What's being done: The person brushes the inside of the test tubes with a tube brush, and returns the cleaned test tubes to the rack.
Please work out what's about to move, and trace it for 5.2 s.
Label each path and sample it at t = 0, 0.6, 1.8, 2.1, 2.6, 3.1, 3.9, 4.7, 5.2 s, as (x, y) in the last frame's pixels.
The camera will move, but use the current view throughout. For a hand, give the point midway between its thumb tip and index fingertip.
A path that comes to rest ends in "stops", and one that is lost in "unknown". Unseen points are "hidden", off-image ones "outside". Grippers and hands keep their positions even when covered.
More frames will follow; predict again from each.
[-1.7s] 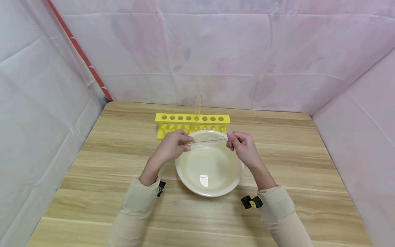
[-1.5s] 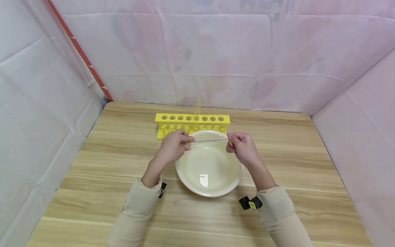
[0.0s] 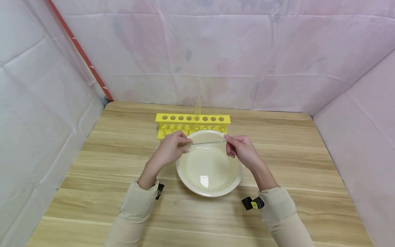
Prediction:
clear glass test tube: (189, 144) (192, 143) (185, 146) (184, 147) (181, 146) (180, 147) (175, 148) (160, 145) (170, 148)
wire-handled tube brush: (198, 143) (201, 142) (206, 144) (209, 144) (214, 144) (218, 144) (227, 146) (247, 144) (237, 146)
left hand: (196, 147) (199, 146) (192, 149) (191, 150) (189, 150) (187, 150) (183, 152) (168, 150) (176, 152)
right hand: (234, 146) (241, 142) (245, 144) (248, 145) (255, 144) (259, 143) (269, 149) (288, 150) (278, 150)

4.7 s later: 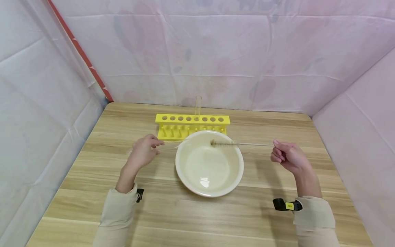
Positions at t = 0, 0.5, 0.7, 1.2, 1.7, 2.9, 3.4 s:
clear glass test tube: (160, 145) (170, 148) (170, 149) (171, 149) (171, 149) (174, 150) hidden
wire-handled tube brush: (246, 144) (236, 146) (236, 145) (236, 145) (236, 146) (227, 147) hidden
left hand: (167, 150) (176, 153) (177, 153) stops
right hand: (287, 150) (277, 150) (277, 149) (278, 149) (277, 150) (268, 150) unknown

